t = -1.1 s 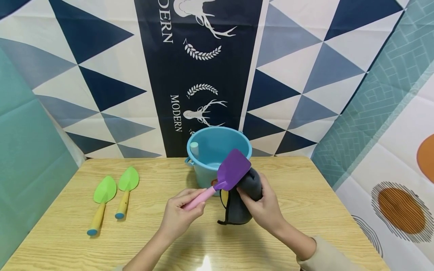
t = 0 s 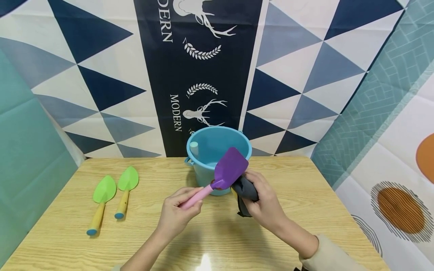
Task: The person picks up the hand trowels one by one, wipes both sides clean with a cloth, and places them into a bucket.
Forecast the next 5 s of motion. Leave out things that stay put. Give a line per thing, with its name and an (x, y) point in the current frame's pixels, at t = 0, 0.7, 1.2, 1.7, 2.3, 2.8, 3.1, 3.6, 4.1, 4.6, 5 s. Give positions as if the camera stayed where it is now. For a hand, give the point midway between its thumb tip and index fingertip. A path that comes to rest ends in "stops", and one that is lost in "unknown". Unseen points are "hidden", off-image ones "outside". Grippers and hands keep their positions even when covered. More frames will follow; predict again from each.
purple trowel with pink handle: (218, 181) (221, 182) (224, 180) (218, 180) (217, 177) (217, 178) (215, 175) (211, 175) (215, 179) (216, 178) (210, 176)
dark grey cloth: (246, 190) (254, 178) (245, 192) (249, 184) (239, 193) (248, 182) (242, 186) (243, 182) (249, 178) (240, 191) (244, 183)
right hand: (248, 182) (260, 170) (251, 181) (257, 176) (247, 184) (257, 173) (248, 178) (250, 176) (254, 170) (243, 180) (250, 174)

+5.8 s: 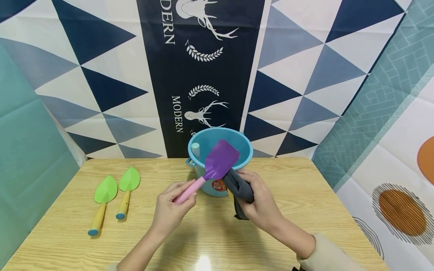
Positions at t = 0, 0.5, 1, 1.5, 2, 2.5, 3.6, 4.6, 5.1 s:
purple trowel with pink handle: (210, 174) (201, 167) (198, 163) (198, 161) (198, 159) stops
dark grey cloth: (240, 190) (243, 190) (245, 190) (246, 192) stops
left hand: (202, 189) (194, 183) (189, 178) (189, 173) (192, 168) (193, 165) (197, 161) (199, 156) (204, 152)
right hand: (244, 184) (248, 186) (251, 187) (252, 189) (251, 190) (254, 191) stops

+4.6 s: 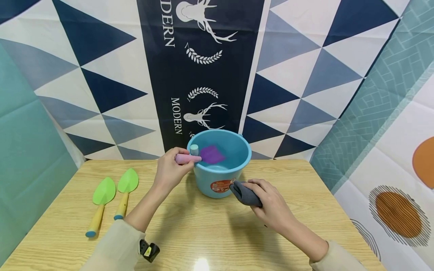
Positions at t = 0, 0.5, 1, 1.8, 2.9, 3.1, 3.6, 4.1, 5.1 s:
left hand: (198, 158) (203, 154) (206, 152) (209, 153) stops

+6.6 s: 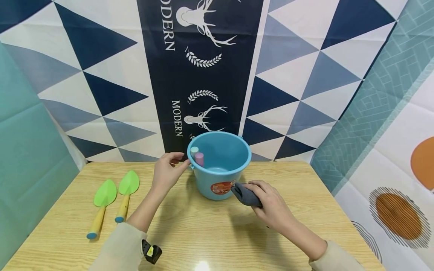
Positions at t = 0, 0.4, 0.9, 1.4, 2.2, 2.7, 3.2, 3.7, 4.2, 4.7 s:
left hand: (193, 158) (183, 162) (168, 167) (153, 174) (137, 189) (132, 199) (131, 203) stops

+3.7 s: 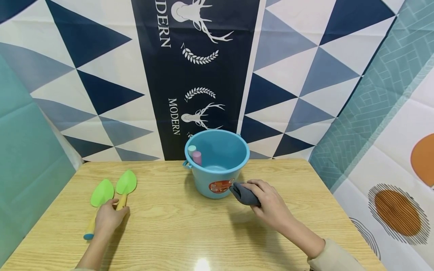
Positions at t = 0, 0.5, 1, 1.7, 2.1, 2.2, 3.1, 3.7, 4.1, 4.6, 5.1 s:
dark grey cloth: (245, 195) (246, 195) (247, 195) (247, 195) (246, 195) (246, 195) (242, 195) (236, 195) (234, 195) (232, 195) (231, 195)
green trowel with yellow handle: (124, 196) (124, 196) (123, 197) (122, 198) (127, 198) (128, 198) (143, 203) (152, 208) (157, 211) (165, 212) (171, 213)
left hand: (128, 204) (128, 203) (126, 201) (125, 201) (130, 201) (131, 202) (142, 208) (150, 213) (154, 216) (161, 216) (167, 217)
right hand: (253, 193) (254, 194) (255, 194) (255, 194) (253, 194) (253, 194) (249, 194) (243, 194) (240, 194) (237, 194) (235, 194)

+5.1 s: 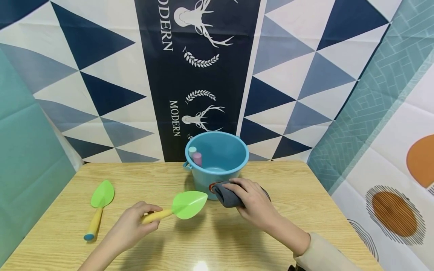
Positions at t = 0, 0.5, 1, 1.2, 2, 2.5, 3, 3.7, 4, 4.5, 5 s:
dark grey cloth: (231, 195) (227, 195) (225, 196) (223, 197) (226, 201) (229, 202) (239, 199) (232, 202) (235, 201) (243, 199) (233, 201)
green trowel with yellow handle: (172, 211) (180, 213) (186, 213) (188, 213) (195, 213) (197, 212) (197, 212) (199, 211) (199, 210) (196, 208) (201, 209)
left hand: (167, 217) (174, 218) (180, 218) (182, 218) (193, 217) (194, 216) (191, 217) (195, 216) (194, 216) (190, 214) (197, 216)
right hand: (235, 194) (231, 195) (227, 196) (225, 197) (215, 205) (216, 202) (227, 199) (218, 203) (222, 204) (231, 199) (220, 199)

